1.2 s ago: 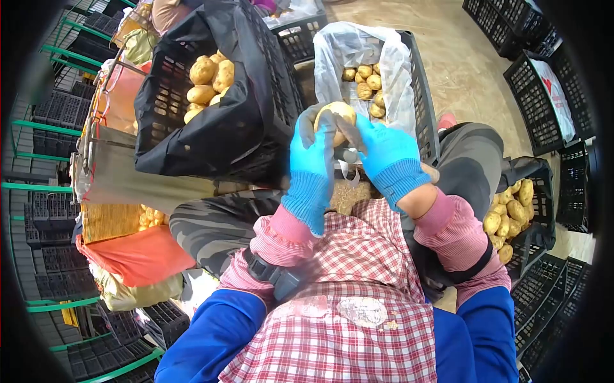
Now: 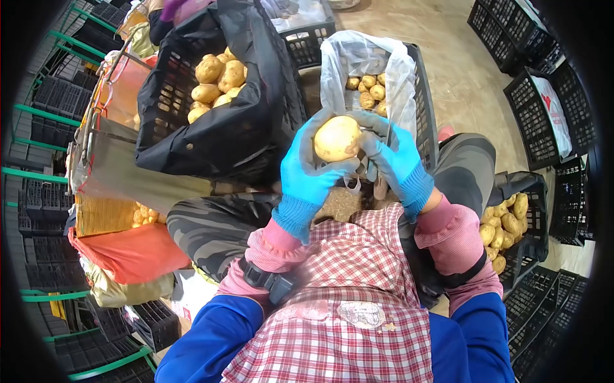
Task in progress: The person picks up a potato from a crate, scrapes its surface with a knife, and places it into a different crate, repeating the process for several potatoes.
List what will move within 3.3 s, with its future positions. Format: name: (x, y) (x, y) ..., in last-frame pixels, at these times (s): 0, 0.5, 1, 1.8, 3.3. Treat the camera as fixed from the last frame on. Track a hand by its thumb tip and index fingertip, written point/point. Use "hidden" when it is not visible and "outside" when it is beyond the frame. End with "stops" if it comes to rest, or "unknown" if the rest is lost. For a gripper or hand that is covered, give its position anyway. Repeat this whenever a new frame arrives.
round yellow potato: (337, 139) (326, 147) (330, 149) (325, 148) hidden
knife with wooden handle: (385, 165) (373, 166) (373, 170) (370, 180) (476, 117)
left hand: (358, 163)/(326, 113) (329, 173)/(319, 121) (328, 166)/(331, 132) (345, 173)/(309, 124) (363, 179)/(360, 170)
right hand: (363, 139)/(351, 120) (356, 132)/(344, 128) (354, 133)/(347, 133) (354, 140)/(339, 144) (477, 103)/(467, 107)

